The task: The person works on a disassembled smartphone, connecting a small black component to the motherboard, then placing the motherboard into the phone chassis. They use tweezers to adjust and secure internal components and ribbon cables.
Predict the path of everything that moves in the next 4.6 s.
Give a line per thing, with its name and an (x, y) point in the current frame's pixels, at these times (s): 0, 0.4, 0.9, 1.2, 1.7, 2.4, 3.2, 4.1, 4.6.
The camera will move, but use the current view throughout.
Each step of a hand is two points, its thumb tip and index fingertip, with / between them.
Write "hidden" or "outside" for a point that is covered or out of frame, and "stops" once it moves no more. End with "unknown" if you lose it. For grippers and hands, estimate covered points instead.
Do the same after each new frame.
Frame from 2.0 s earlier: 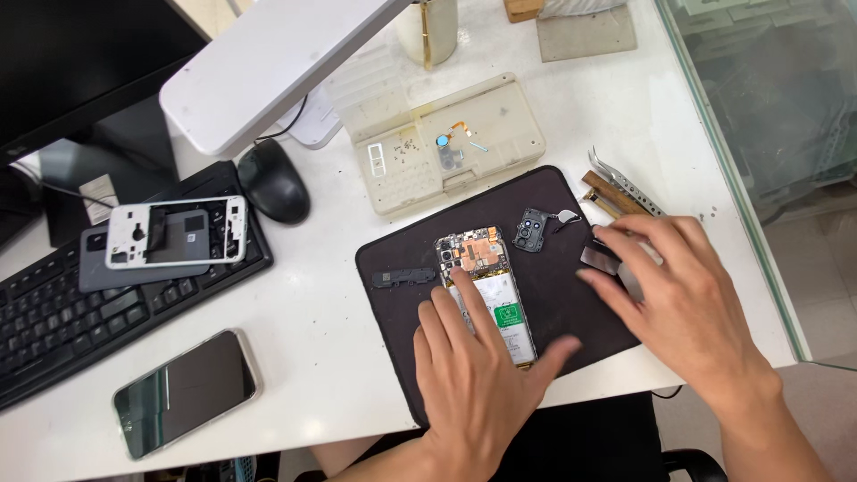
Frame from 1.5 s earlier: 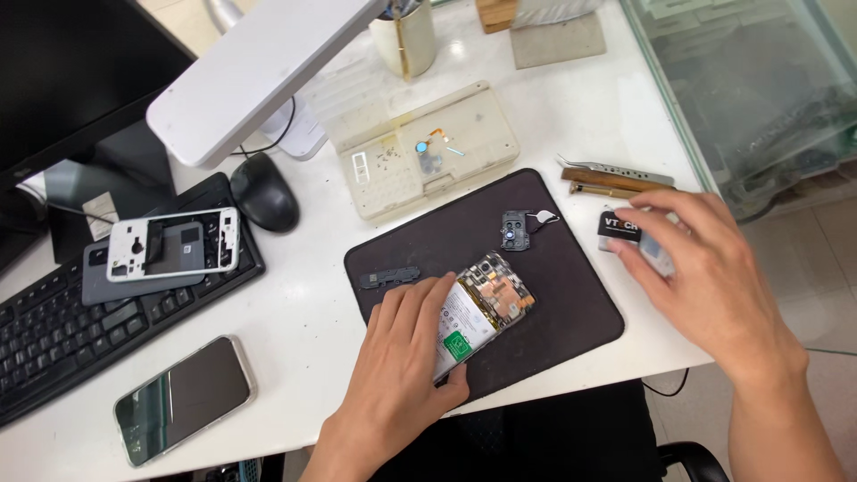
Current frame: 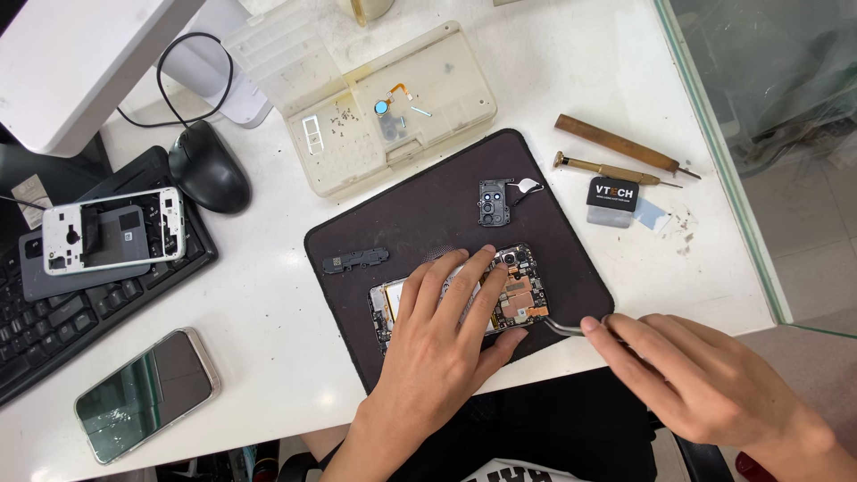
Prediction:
curved metal tweezers: (578, 331) (573, 329) (569, 333) (578, 331) (579, 277) (564, 303) (563, 258) (571, 339) (571, 334)
left hand: (518, 336)/(502, 271) (520, 333)/(501, 271) (523, 336)/(502, 274) (523, 337)/(501, 272) (523, 337)/(492, 255) stops
right hand: (624, 358)/(597, 321) (616, 356)/(589, 323) (608, 351)/(584, 325) (601, 348)/(590, 317) (563, 290)/(553, 259) (558, 309)/(546, 264) (553, 272)/(528, 238) (613, 357)/(584, 324) (605, 357)/(585, 325)

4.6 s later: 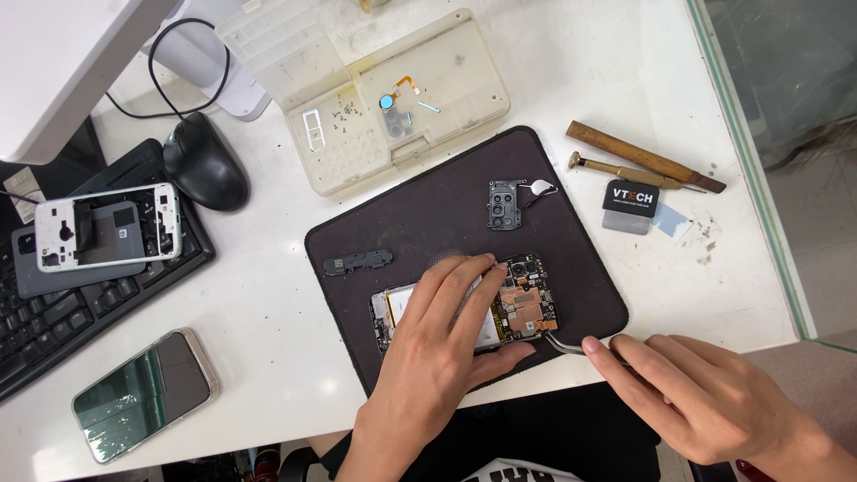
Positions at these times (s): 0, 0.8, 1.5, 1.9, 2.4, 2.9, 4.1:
curved metal tweezers: (580, 349) (577, 350) (576, 349) (574, 347) (573, 352) (572, 348) (623, 346)
left hand: (523, 352)/(498, 271) (523, 355)/(498, 274) (523, 355)/(498, 274) (523, 354)/(498, 276) (519, 355)/(495, 276) (520, 351)/(497, 282) (524, 354)/(503, 291)
right hand: (615, 375)/(595, 342) (615, 377)/(594, 346) (616, 379)/(593, 347) (613, 376)/(590, 345) (612, 378)/(590, 350) (615, 375)/(591, 343) (638, 365)/(630, 321)

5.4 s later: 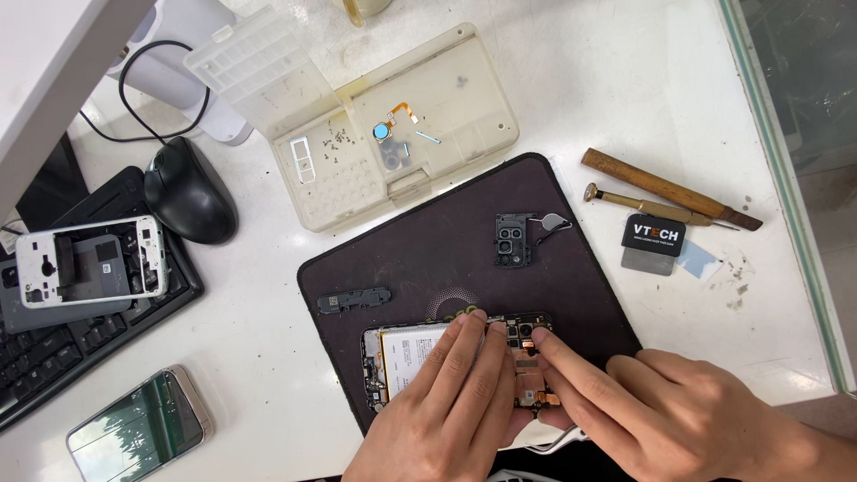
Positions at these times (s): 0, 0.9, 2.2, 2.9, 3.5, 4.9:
curved metal tweezers: (568, 438) (569, 469) (565, 468) (570, 464) (570, 461) (558, 477)
left hand: (528, 411)/(507, 359) (529, 432)/(505, 374) (520, 425)/(503, 375) (525, 428)/(506, 372) (502, 425)/(507, 369) (528, 426)/(518, 344)
right hand: (568, 407)/(575, 371) (562, 426)/(571, 383) (549, 424)/(550, 379) (548, 434)/(553, 386) (552, 435)/(540, 392) (563, 428)/(543, 389)

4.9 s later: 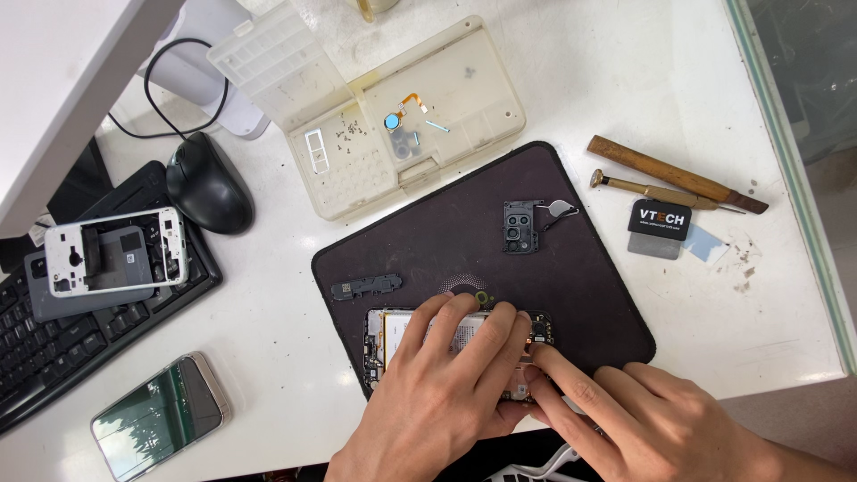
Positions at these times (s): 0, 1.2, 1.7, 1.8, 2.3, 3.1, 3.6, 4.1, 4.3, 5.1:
curved metal tweezers: (560, 459) (573, 452) (578, 454) (582, 453) (595, 476) (595, 399) (588, 395) (589, 382) (585, 376) (618, 375)
left hand: (531, 410)/(521, 329) (498, 410)/(496, 338) (498, 414)/(508, 346) (500, 413)/(506, 343) (500, 408)/(503, 341) (523, 415)/(503, 323) (527, 416)/(507, 330) (528, 412)/(504, 335) (524, 417)/(504, 336) (524, 407)/(506, 323)
right hand: (565, 413)/(546, 374) (549, 417)/(538, 379) (546, 414)/(541, 378) (547, 417)/(544, 379) (565, 419)/(555, 398) (565, 355)/(550, 325) (569, 362)/(542, 330) (562, 364)/(540, 345) (562, 364)/(545, 347) (605, 385)/(596, 334)

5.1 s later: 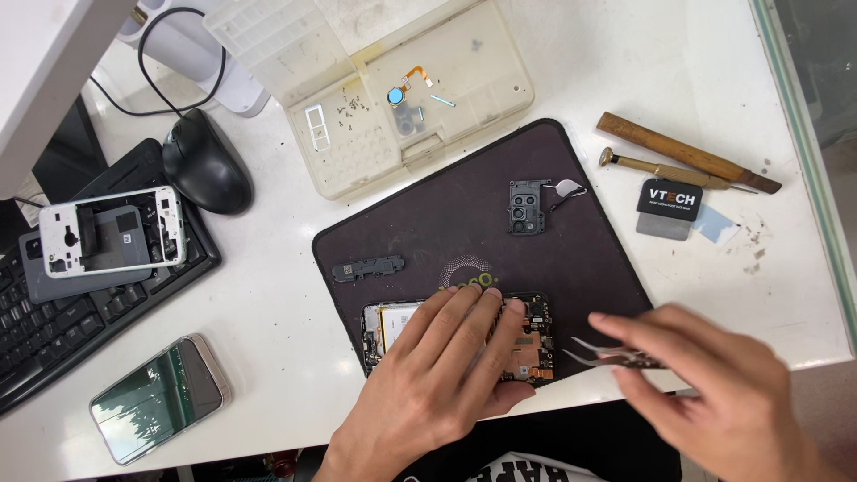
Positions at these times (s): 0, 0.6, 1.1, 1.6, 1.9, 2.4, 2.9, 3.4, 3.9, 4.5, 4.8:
curved metal tweezers: (625, 357) (629, 324) (602, 312) (592, 348) (595, 346) (611, 362) (633, 357) (583, 366) (579, 394) (582, 383) (575, 393)
left hand: (531, 390)/(514, 304) (533, 363)/(453, 296) (543, 343)/(468, 275) (544, 345)/(476, 276) (544, 346)/(473, 281) (537, 340)/(482, 302) (537, 354)/(497, 304) (527, 370)/(503, 310) stops
right hand: (612, 369)/(604, 317) (614, 330)/(625, 284) (617, 341)/(615, 301) (605, 373)/(602, 335) (603, 369)/(601, 331) (603, 368)/(604, 330) (626, 363)/(625, 328) (591, 352)/(545, 313) (581, 351)/(558, 327) (576, 348)/(549, 321) (569, 353)/(568, 333)

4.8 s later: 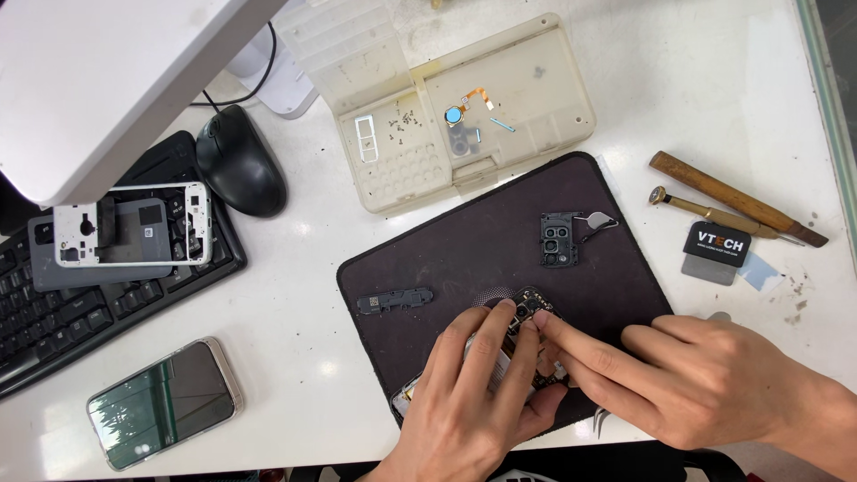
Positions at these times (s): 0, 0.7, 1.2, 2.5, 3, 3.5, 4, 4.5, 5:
curved metal tweezers: (600, 416) (608, 416) (621, 398) (645, 337) (635, 324) (629, 322) (624, 332) (626, 341) (628, 380)
left hand: (556, 393)/(531, 329) (556, 394)/(534, 328) (558, 393)/(521, 320) (565, 399)/(543, 340) (564, 401)/(545, 344) (566, 403)/(547, 340) (568, 409)/(526, 317) (560, 396)/(530, 322) (571, 401)/(521, 339)
right hand: (595, 376)/(593, 356) (597, 373)/(581, 349) (592, 371)/(577, 336) (588, 338)/(550, 310) (590, 338)/(564, 321) (569, 329)/(560, 318) (573, 337)/(571, 320) (578, 334)/(570, 307) (588, 378)/(572, 333)

